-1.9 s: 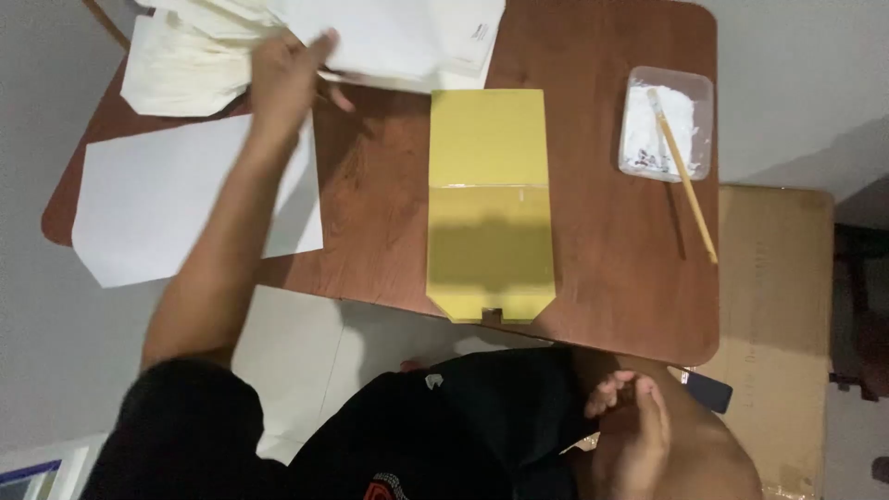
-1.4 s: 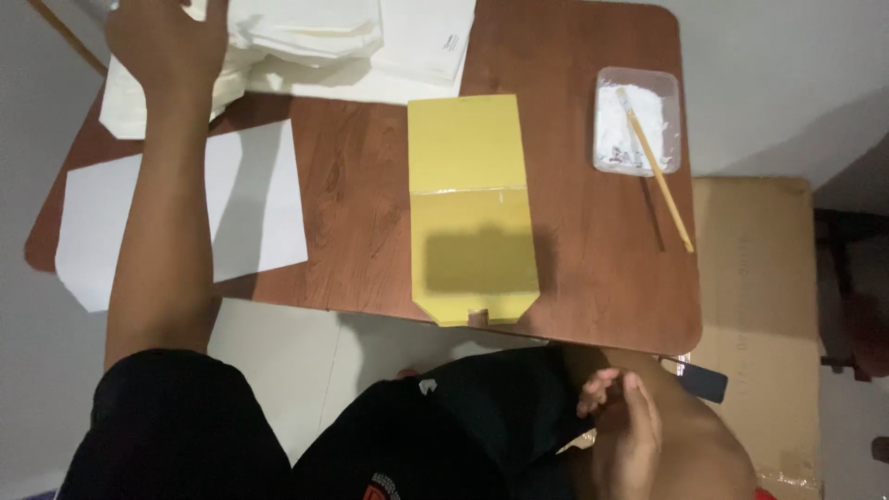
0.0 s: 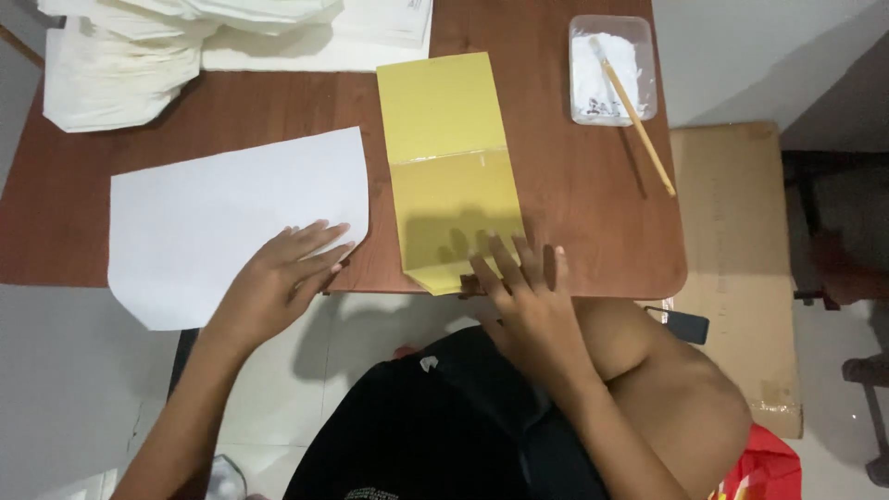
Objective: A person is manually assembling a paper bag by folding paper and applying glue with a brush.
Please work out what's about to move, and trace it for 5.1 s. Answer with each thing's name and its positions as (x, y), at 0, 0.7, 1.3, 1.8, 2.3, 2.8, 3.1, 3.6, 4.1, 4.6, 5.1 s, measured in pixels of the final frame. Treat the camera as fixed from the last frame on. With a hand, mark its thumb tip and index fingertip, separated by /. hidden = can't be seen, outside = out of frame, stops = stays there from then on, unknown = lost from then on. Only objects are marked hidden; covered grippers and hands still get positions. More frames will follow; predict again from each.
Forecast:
white paper sheet: (239, 226) (330, 222) (406, 216) (424, 202) (424, 209) (423, 212) (423, 215) (423, 215) (426, 217) (427, 207) (430, 209)
yellow cardboard template: (451, 172) (506, 160) (490, 154) (487, 136) (484, 136) (491, 131) (489, 131) (488, 136) (491, 137) (501, 135) (500, 139)
left hand: (335, 273)/(354, 248) (382, 277)/(371, 219) (402, 224)/(378, 172) (403, 199)/(380, 150) (399, 198)/(376, 153) (398, 197)/(374, 152) (398, 196)/(374, 153) (398, 196)/(374, 151) (455, 230)/(459, 189) (457, 217)/(462, 181) (441, 215)/(441, 183)
right hand: (475, 312)/(475, 263) (579, 278)/(569, 253) (502, 244)/(496, 233) (487, 260)/(499, 223) (493, 260)/(505, 228) (494, 256)/(507, 224) (501, 256)/(504, 228) (501, 267)/(505, 238) (518, 265)/(538, 213) (510, 285)/(548, 214) (514, 286)/(547, 212)

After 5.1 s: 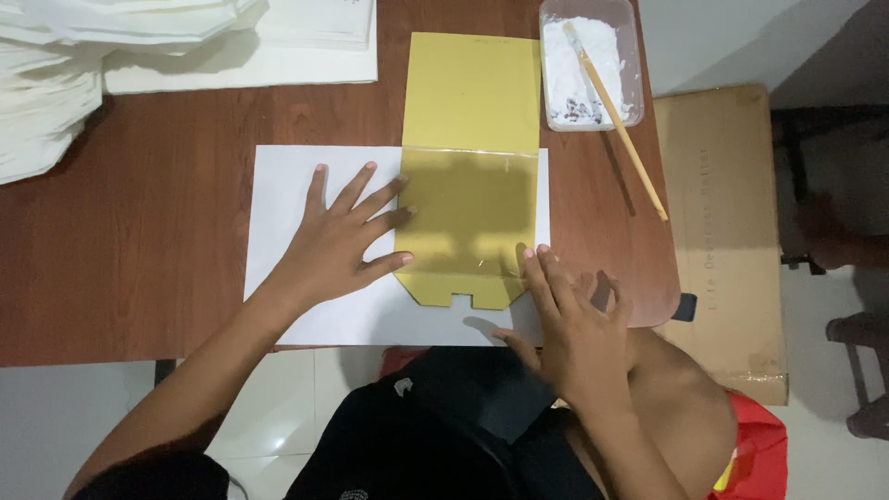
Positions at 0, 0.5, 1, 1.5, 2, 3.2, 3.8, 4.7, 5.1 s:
yellow cardboard template: (469, 169) (465, 169) (451, 161) (449, 164) (464, 165) (458, 174) (461, 167) (463, 171) (457, 157)
left hand: (410, 257)/(408, 216) (412, 261)/(404, 205) (412, 268)/(404, 203) (409, 274)/(402, 201) (396, 285)/(394, 202) (396, 285)/(386, 200) (392, 283)/(380, 194) (395, 280)/(377, 199) (388, 271)/(374, 186)
right hand: (497, 329)/(529, 249) (507, 309)/(526, 251) (507, 299)/(523, 249) (504, 304)/(535, 245) (527, 298)/(550, 241) (497, 297)/(514, 241) (496, 297)/(497, 256) (511, 311)/(520, 259) (487, 316)/(499, 261)

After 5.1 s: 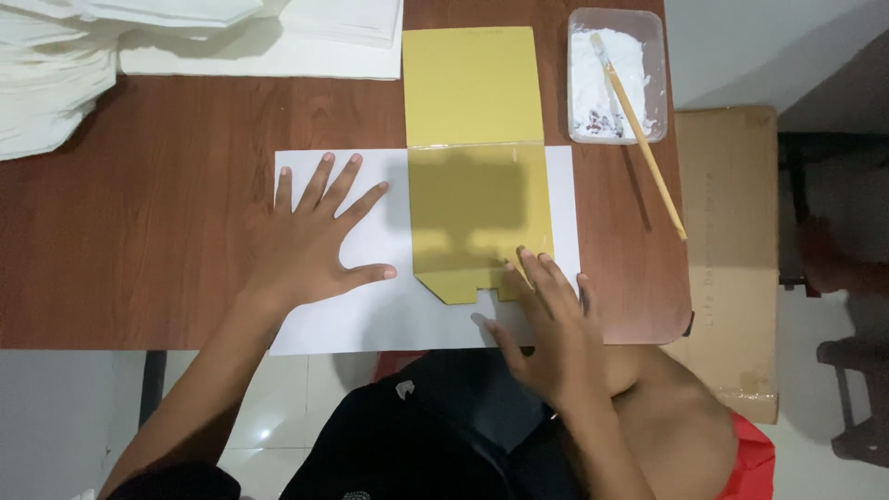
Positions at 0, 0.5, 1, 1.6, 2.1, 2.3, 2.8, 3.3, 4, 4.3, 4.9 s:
white paper sheet: (417, 247) (417, 247) (417, 247) (417, 247) (409, 241) (409, 242) (479, 246) (491, 245) (492, 247) (491, 251) (481, 254)
yellow cardboard template: (476, 162) (478, 162) (479, 164) (480, 128) stops
left hand: (395, 273)/(385, 185) (394, 273)/(386, 183) (395, 273)/(386, 184) (373, 360)/(353, 379) (302, 323)/(316, 360) (297, 301)/(298, 327) (514, 331)/(504, 325) (526, 330)/(522, 322) (520, 344)/(517, 324) (480, 233)/(495, 201) (479, 226)/(490, 170)
right hand: (492, 324)/(508, 269) (494, 316)/(504, 275) (496, 314)/(502, 281) (488, 326)/(503, 285) (476, 344)/(505, 288) (476, 349)/(507, 301) (568, 313)/(568, 264) (571, 311)/(569, 263) (546, 316)/(529, 281) (538, 318)/(524, 285) (581, 268)/(594, 254)

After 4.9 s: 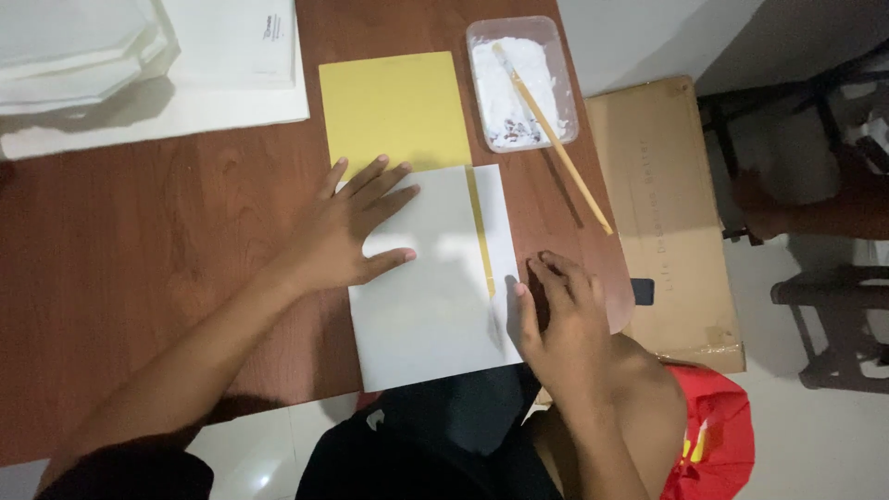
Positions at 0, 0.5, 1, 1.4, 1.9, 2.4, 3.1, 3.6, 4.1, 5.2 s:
left hand: (415, 254)/(416, 195) (415, 258)/(415, 195) (423, 249)/(420, 188) (420, 255)/(424, 190) (422, 253)/(426, 189) (428, 263)/(432, 193) (426, 264)/(435, 185) (432, 265)/(432, 186) (440, 258)/(461, 197) (435, 246)/(458, 207)
right hand: (518, 279)/(529, 262) (485, 281)/(489, 262) (504, 247)/(508, 258) (509, 240)/(509, 255) (511, 244)/(511, 256) (487, 275)/(492, 252) (486, 353)/(506, 312) (504, 357)/(487, 309) (491, 363)/(474, 322) (497, 363)/(481, 306)

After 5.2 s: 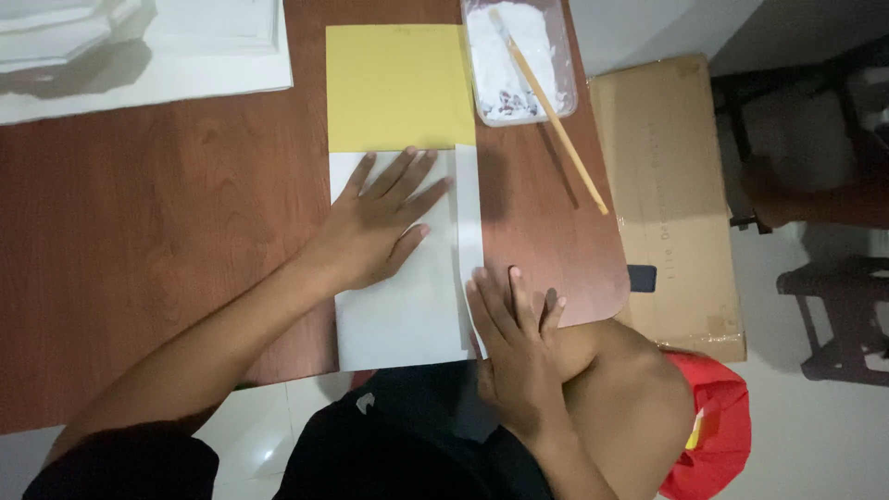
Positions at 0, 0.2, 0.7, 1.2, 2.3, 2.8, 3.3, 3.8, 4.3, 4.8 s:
left hand: (422, 225)/(446, 184) (423, 224)/(445, 179) (425, 220)/(455, 191) (420, 229)/(452, 193) (427, 222)/(453, 181) (425, 226)/(453, 182) (425, 217)/(445, 181) (431, 220)/(450, 181) (432, 217)/(449, 174) (427, 211)/(421, 164)
right hand: (484, 346)/(468, 287) (493, 352)/(462, 287) (480, 374)/(446, 320) (479, 370)/(456, 344) (423, 368)/(460, 251) (412, 453)/(462, 336) (479, 295)/(464, 254) (448, 278)/(449, 221) (436, 402)/(464, 310) (482, 339)/(491, 299)

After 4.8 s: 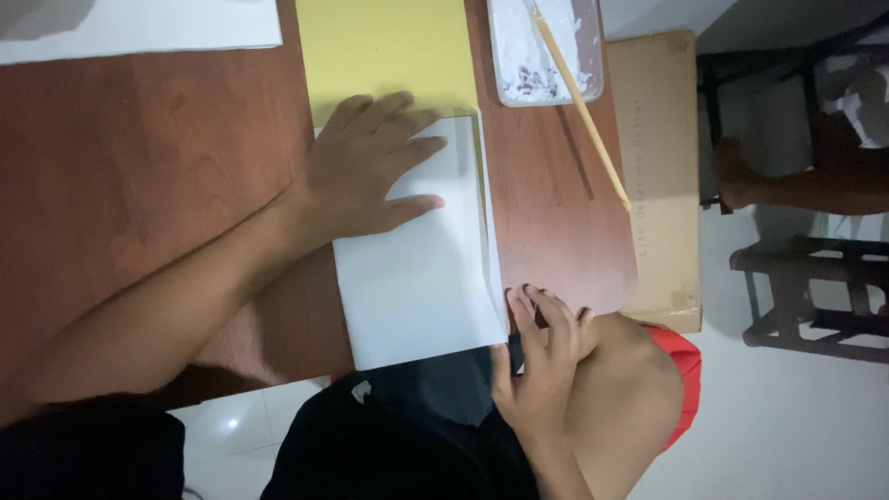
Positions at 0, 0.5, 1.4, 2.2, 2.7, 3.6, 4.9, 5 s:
left hand: (440, 199)/(434, 146) (440, 197)/(446, 138) (450, 197)/(461, 138) (439, 173)/(460, 145) (439, 175)/(459, 144) (440, 176)/(458, 143) (445, 195)/(458, 137) (444, 193)/(456, 136)
right hand: (499, 337)/(508, 296) (528, 316)/(515, 300) (510, 344)/(473, 295) (457, 254)/(467, 181) (477, 432)/(465, 326) (399, 371)/(446, 290) (346, 388)/(352, 328) (341, 388)/(361, 333)

